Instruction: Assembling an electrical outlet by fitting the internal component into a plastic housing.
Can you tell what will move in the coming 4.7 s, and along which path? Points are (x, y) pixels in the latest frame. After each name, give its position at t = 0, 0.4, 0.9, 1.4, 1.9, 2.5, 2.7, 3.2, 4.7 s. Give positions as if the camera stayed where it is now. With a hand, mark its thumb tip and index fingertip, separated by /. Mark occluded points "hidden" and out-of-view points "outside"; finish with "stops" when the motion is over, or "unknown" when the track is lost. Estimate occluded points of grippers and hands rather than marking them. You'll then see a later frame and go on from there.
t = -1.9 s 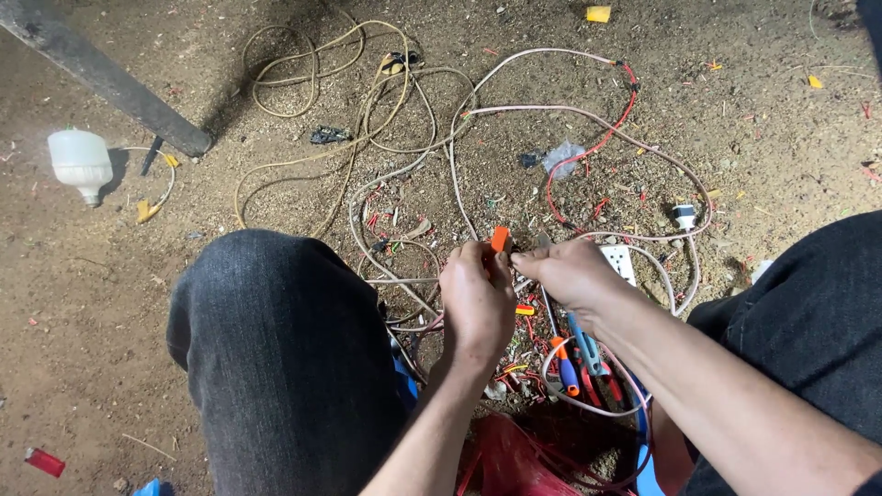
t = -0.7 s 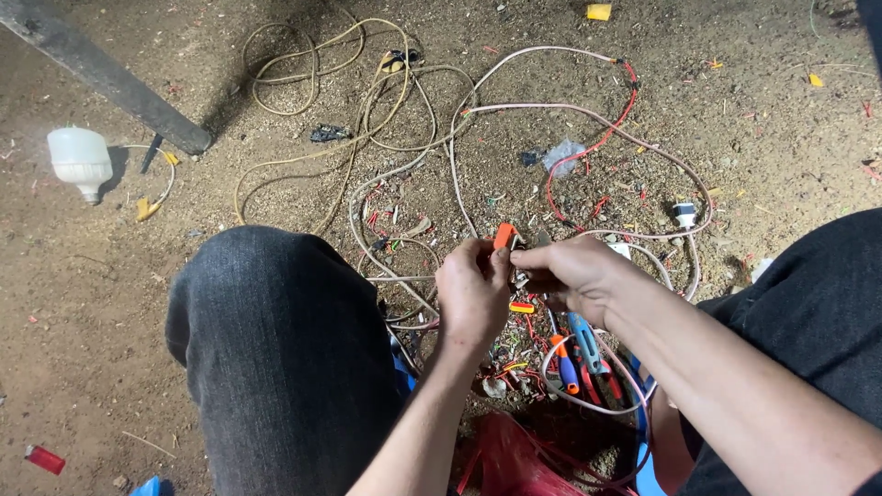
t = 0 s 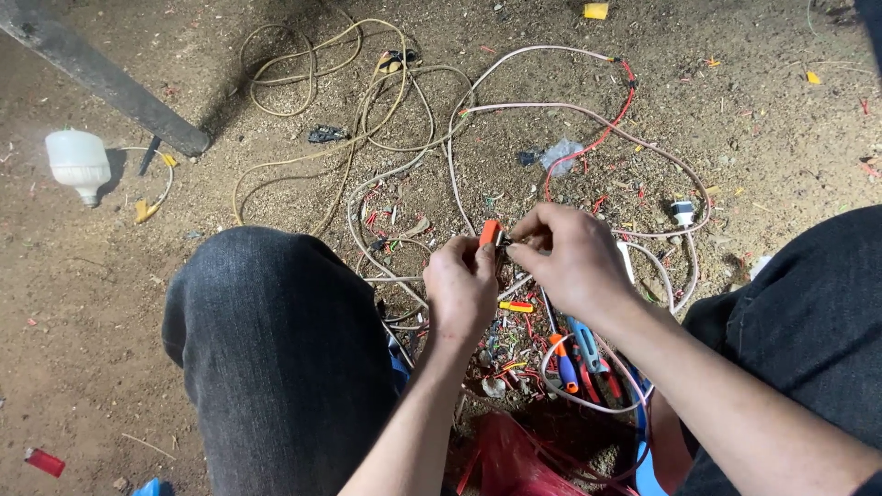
left hand: (486, 249)/(486, 247) (490, 250)/(490, 249) (493, 256)/(496, 254) (482, 258)/(486, 256) (491, 256)/(494, 255) (493, 243)/(492, 243) (476, 223)/(479, 226) (461, 213)/(465, 217) (477, 219)/(473, 212)
right hand: (517, 252)/(516, 241) (520, 250)/(521, 251) (514, 251)/(525, 261) (530, 251)/(540, 264) (522, 254)/(518, 249) (523, 238)/(526, 245) (518, 230)/(527, 229) (503, 215)/(509, 231) (507, 212)/(508, 228)

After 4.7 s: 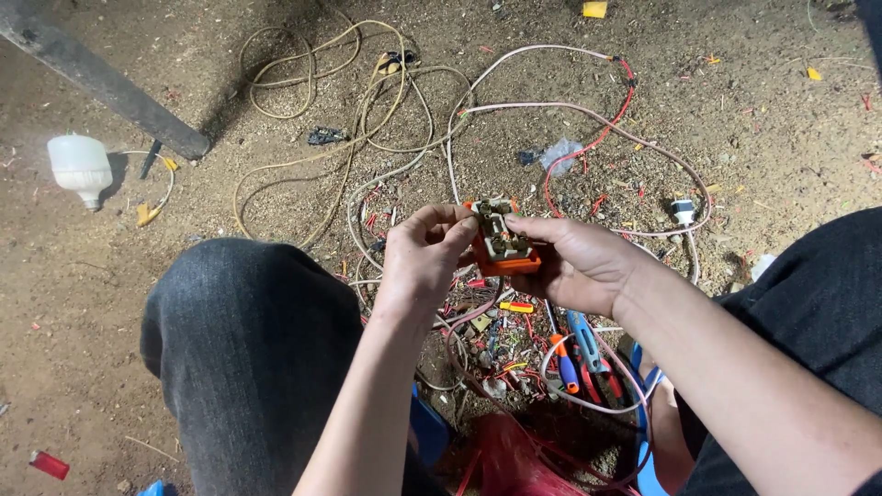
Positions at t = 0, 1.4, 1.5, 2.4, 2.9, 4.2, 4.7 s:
orange outlet housing with white and brass socket insert: (502, 237) (494, 227) (496, 227) (494, 219) (492, 218) (497, 222) (502, 219)
left hand: (477, 219)/(473, 212) (471, 222)/(472, 217) (476, 217)/(479, 209) (486, 229)/(488, 211) (480, 209)/(464, 200) (485, 216)/(486, 222) (500, 211)/(502, 220)
right hand: (507, 213)/(509, 228) (506, 216)/(512, 191) (508, 210)/(508, 196) (504, 221)/(506, 216) (512, 211)/(508, 209) (498, 230)/(502, 229) (511, 226)/(513, 223)

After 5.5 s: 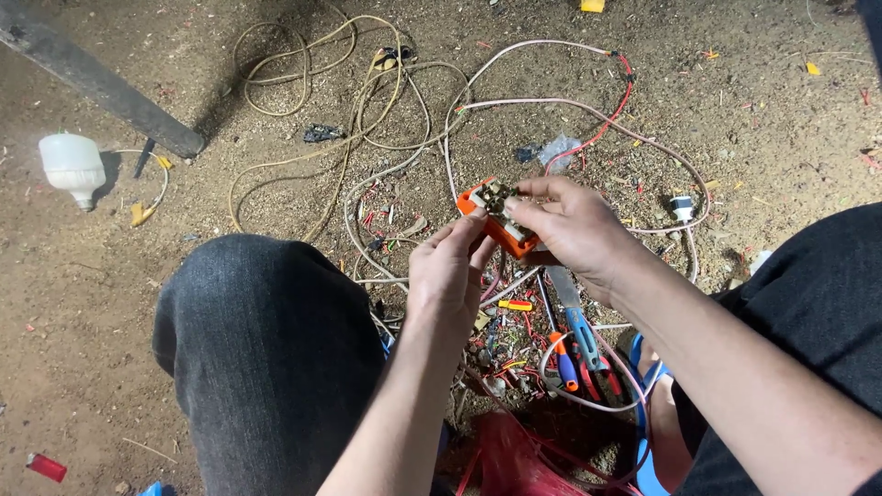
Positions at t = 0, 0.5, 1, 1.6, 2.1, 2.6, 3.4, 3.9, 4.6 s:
left hand: (478, 212)/(479, 216) (491, 208)/(463, 211) (493, 211)/(489, 200) (486, 208)/(488, 205) (491, 211)/(489, 210) (494, 208)/(478, 211) (483, 215)/(465, 219) stops

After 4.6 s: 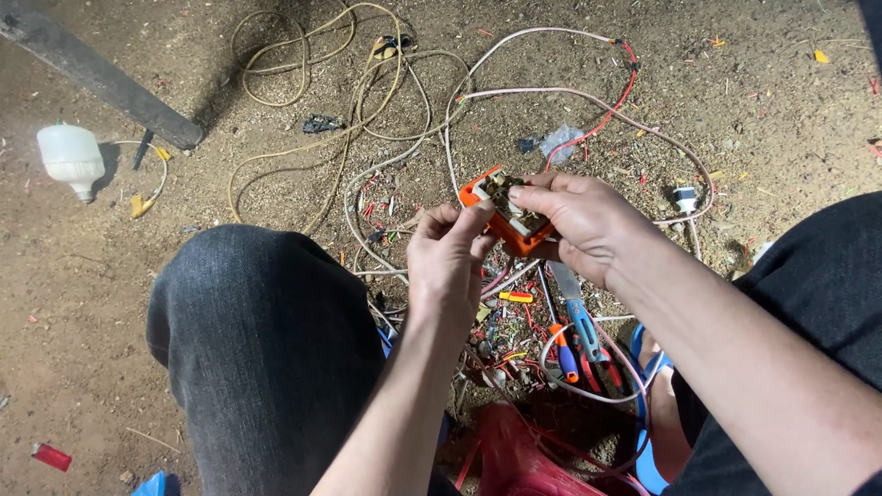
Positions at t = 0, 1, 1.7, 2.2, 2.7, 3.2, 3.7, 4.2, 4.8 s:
left hand: (490, 200)/(460, 214) (481, 198)/(458, 206) (486, 206)/(448, 211) (485, 211)/(447, 214) (480, 213)/(443, 215) (485, 206)/(444, 213) (484, 201)/(462, 203) (467, 202)/(466, 211) (473, 200)/(473, 204)

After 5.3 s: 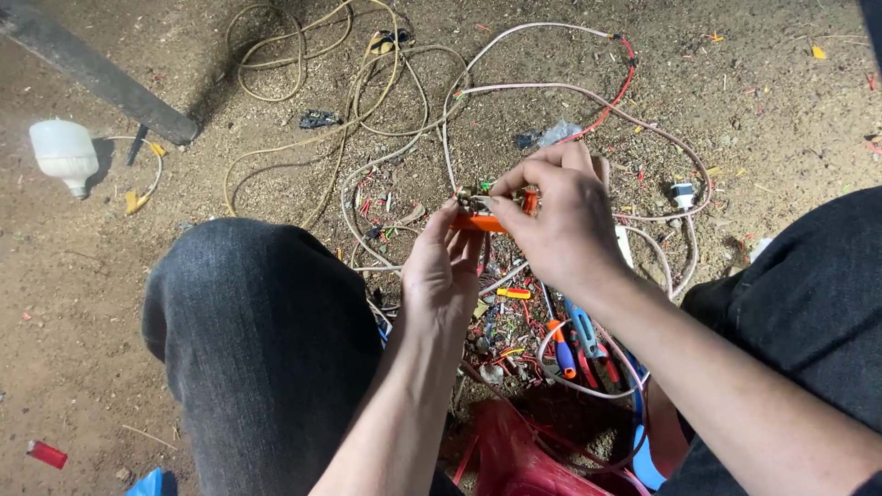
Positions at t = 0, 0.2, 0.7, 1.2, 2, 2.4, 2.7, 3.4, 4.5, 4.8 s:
left hand: (454, 204)/(451, 208) (454, 206)/(454, 211) (469, 203)/(473, 211) (474, 196)/(479, 212) (471, 195)/(476, 208) (477, 197)/(480, 210) (478, 193)/(477, 208) (487, 192)/(477, 201) (492, 201)/(488, 212) (489, 201)/(489, 212)
right hand: (502, 206)/(500, 197) (498, 209)/(495, 205) (501, 208)/(503, 205) (511, 206)/(515, 206) (509, 194)/(513, 194) (506, 200)/(507, 201) (507, 201)/(510, 203) (518, 215)/(515, 222) (505, 215)/(516, 202) (501, 213)/(514, 201)

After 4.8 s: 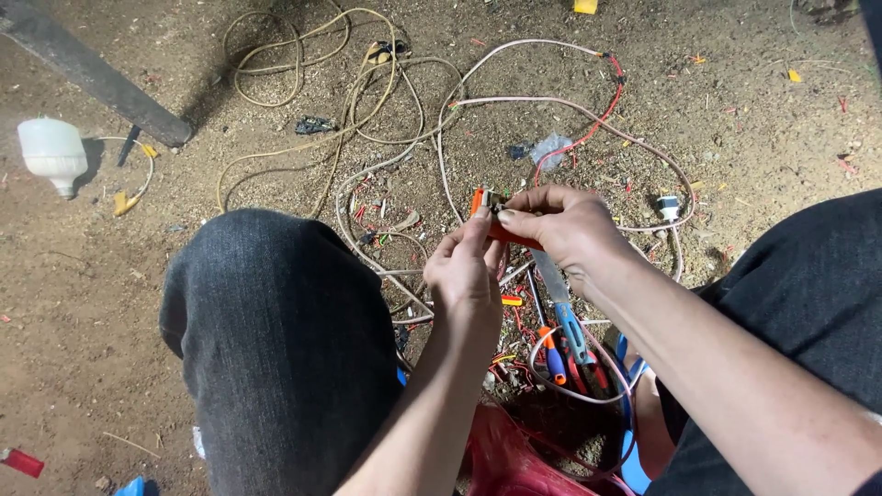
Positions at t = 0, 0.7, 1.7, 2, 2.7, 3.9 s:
left hand: (484, 209)/(482, 220) (474, 211)/(476, 218) (474, 213)/(477, 220) (479, 210)/(479, 216) (470, 205)/(475, 216) (484, 211)/(470, 200)
right hand: (495, 221)/(507, 211) (509, 222)/(509, 209) (503, 223)/(507, 210) (501, 225)/(507, 215) (516, 209)/(505, 200) (527, 186)/(529, 180)

